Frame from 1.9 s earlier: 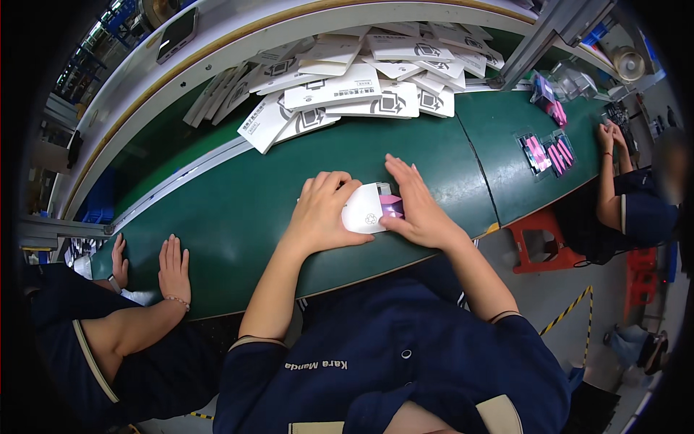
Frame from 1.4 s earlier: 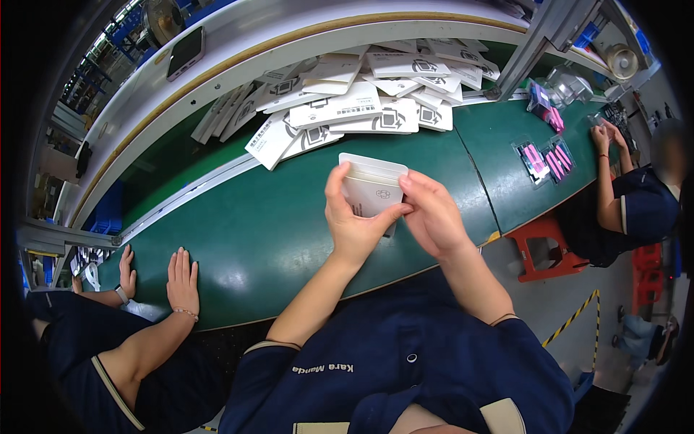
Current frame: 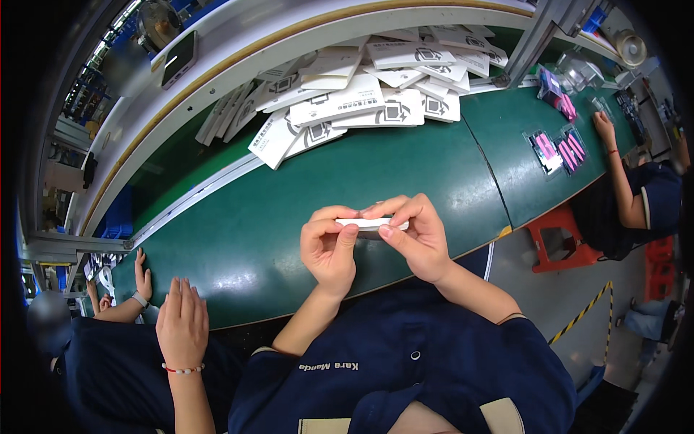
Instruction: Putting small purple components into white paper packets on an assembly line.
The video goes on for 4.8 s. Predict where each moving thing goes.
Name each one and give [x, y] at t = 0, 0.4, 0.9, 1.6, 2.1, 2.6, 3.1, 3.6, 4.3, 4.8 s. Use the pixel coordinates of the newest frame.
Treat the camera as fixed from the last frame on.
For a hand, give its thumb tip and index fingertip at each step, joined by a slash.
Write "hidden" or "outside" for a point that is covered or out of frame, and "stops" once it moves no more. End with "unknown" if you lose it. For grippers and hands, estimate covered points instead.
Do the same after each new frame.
white paper packet: [371, 226] [325, 228] [156, 275] [156, 275] [156, 275] [156, 275] hidden hidden hidden hidden
white paper packet: [383, 112] [383, 112] [369, 211] [381, 222] [384, 220] [368, 226] [358, 228] [370, 225] [373, 214] [367, 210]
purple component in clear tray: [544, 152] [544, 152] [544, 152] [486, 169] [437, 216] [387, 224] [392, 230] [417, 221] [401, 195] hidden
left hand: [352, 225]/[337, 224] [305, 237]/[287, 206] [364, 263]/[349, 223] [369, 227]/[361, 199] [381, 250]/[377, 198] [375, 252]/[373, 204] [361, 255]/[361, 208] [369, 250]/[366, 201] [391, 236]/[355, 187] [395, 231]/[325, 193]
right hand: [384, 228]/[398, 216] [346, 299]/[361, 275] [416, 248]/[412, 235] [472, 177]/[497, 142] [442, 234]/[440, 199] [405, 252]/[393, 216] [394, 244]/[391, 213] [419, 210]/[417, 192] [404, 186]/[411, 170] [399, 212]/[382, 181]

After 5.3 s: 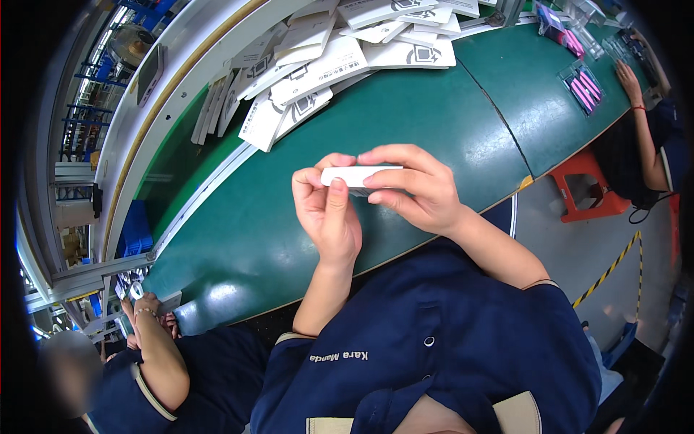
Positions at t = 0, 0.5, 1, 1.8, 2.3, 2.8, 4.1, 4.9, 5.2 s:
white paper packet: [361, 179] [364, 185] [350, 188] [264, 231] stops
white paper packet: [320, 71] [320, 71] [320, 71] [387, 185] [361, 176] [362, 178] [359, 171] [366, 192] [371, 167]
purple component in clear tray: [583, 88] [583, 88] [583, 88] [581, 85] [543, 98] [556, 101] [531, 113] [414, 175] hidden
purple component in clear tray: hidden hidden hidden hidden [561, 92] [572, 88] [587, 79] stops
left hand: [336, 182]/[322, 177] [339, 182]/[325, 180] [311, 195]/[304, 173] [379, 220]/[381, 175] [373, 199]/[358, 159] [378, 201]/[362, 160] [382, 194]/[363, 154] [395, 208]/[373, 164] [407, 192]/[354, 143]
right hand: [379, 185]/[369, 176] [386, 180]/[392, 171] [364, 243]/[379, 232] [565, 87]/[585, 82] [538, 118]/[553, 98] [587, 118]/[568, 91] [524, 131]/[545, 101] [420, 196]/[389, 158] [425, 170]/[400, 120]

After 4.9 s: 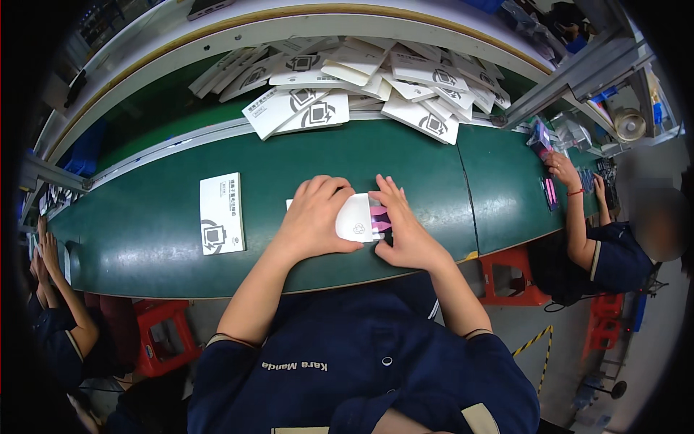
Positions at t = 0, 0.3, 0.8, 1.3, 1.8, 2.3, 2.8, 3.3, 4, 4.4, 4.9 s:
white paper packet: [338, 217] [360, 197] [352, 207] [358, 216] [354, 232] [225, 191] [219, 210] stops
white paper packet: [314, 114] [314, 114] [314, 114] [314, 114] [314, 114] [320, 128] [358, 193] [350, 214] [356, 224] [358, 202] [351, 218]
purple component in clear tray: [550, 192] [550, 192] [550, 192] [550, 192] [550, 192] [550, 192] [550, 192] [456, 197] hidden hidden hidden
left hand: [354, 242]/[352, 195] [376, 231]/[354, 170] [336, 200]/[319, 190] [342, 202]/[328, 182] [325, 223]/[309, 188] [238, 208]/[223, 184] [333, 230]/[335, 178] [334, 229]/[338, 178] [361, 254]/[363, 199] [383, 223]/[339, 188] [352, 192]/[344, 185]
right hand: [380, 239]/[369, 195] [406, 217]/[400, 169] [366, 218]/[359, 207] [374, 210]/[379, 193] [355, 241]/[369, 244] [327, 184]/[336, 148] [536, 188]/[567, 180] [440, 221]/[449, 198] [401, 212]/[414, 162] [395, 197]/[374, 180] [389, 199]/[399, 196]

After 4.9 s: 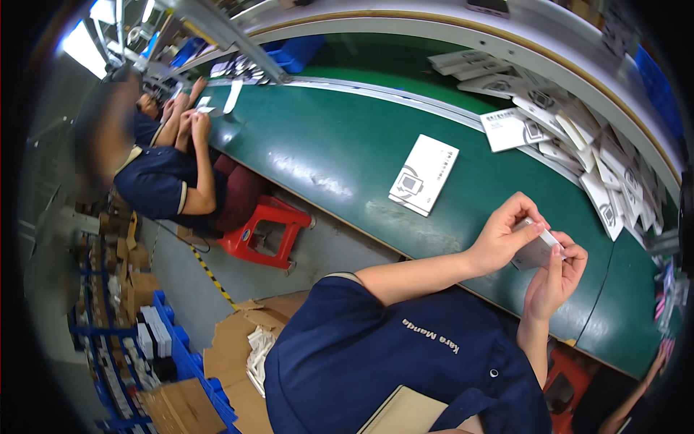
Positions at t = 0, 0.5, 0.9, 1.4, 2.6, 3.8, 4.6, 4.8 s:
white paper packet: [536, 245] [533, 254] [418, 170] [386, 151] [392, 164] [392, 164] hidden hidden
white paper packet: [602, 206] [602, 206] [602, 206] [599, 201] [529, 249] [559, 240] [567, 249] [566, 250]
purple component in clear tray: hidden hidden [617, 317] [617, 317] [602, 308] hidden hidden hidden
left hand: [538, 227]/[535, 219] [517, 234]/[517, 227] [397, 171]/[393, 139] [382, 171]/[363, 128] [493, 260]/[514, 225] [547, 263]/[549, 202] [548, 220]/[544, 208] [549, 220]/[544, 213]
right hand: [555, 250]/[562, 252] [516, 253]/[534, 256] [483, 259]/[490, 257] [567, 221]/[584, 206] [574, 300]/[595, 295] [576, 260]/[591, 224] [559, 249]/[568, 244] [560, 251]/[567, 249]

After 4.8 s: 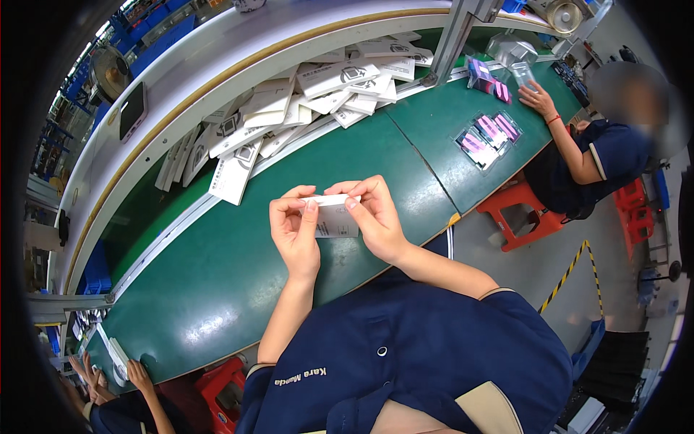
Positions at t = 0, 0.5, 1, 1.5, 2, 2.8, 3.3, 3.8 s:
white paper packet: [331, 214] [271, 229] [213, 285] stops
white paper packet: [235, 170] [235, 170] [256, 221] [332, 238] [309, 221] [338, 225] [319, 236] [320, 251]
purple component in clear tray: [476, 148] [476, 148] [476, 148] [462, 152] [418, 182] hidden hidden hidden
left hand: [309, 202]/[300, 203] [258, 248]/[241, 225] [275, 259]/[243, 230] [307, 274]/[312, 238] [302, 240]/[285, 202] [347, 251]/[325, 205] [323, 222]/[288, 214] [299, 239]/[278, 226]
right hand: [348, 201]/[352, 193] [300, 282]/[292, 271] [287, 266]/[286, 255] [441, 159]/[450, 134] [417, 201]/[423, 165] [373, 206]/[369, 162] [336, 223]/[322, 212] [329, 230]/[334, 216]

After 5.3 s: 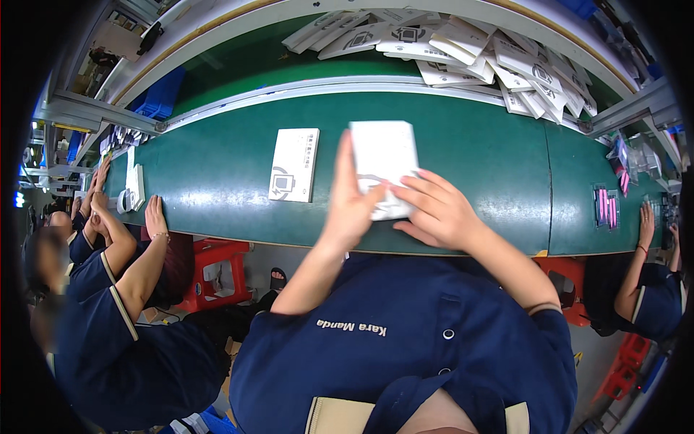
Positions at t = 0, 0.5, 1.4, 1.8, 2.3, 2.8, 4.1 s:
white paper packet: [384, 168] [296, 156] stops
white paper packet: hidden [424, 81] [446, 201] [498, 236] [471, 199] [483, 175] [338, 172]
purple component in clear tray: [602, 206] [602, 206] [592, 200] [570, 201] [508, 221] hidden hidden
left hand: [385, 183]/[350, 134] [360, 164]/[347, 130] [419, 211]/[420, 229] [474, 255]/[503, 220] [457, 222]/[474, 177] [485, 202]/[467, 151] [311, 171]/[301, 134]
right hand: [410, 226]/[414, 212] [467, 109]/[457, 86] [573, 203]/[592, 194] [556, 206]/[572, 194] [491, 239]/[498, 211] [501, 182]/[491, 161] [354, 238]/[354, 229]

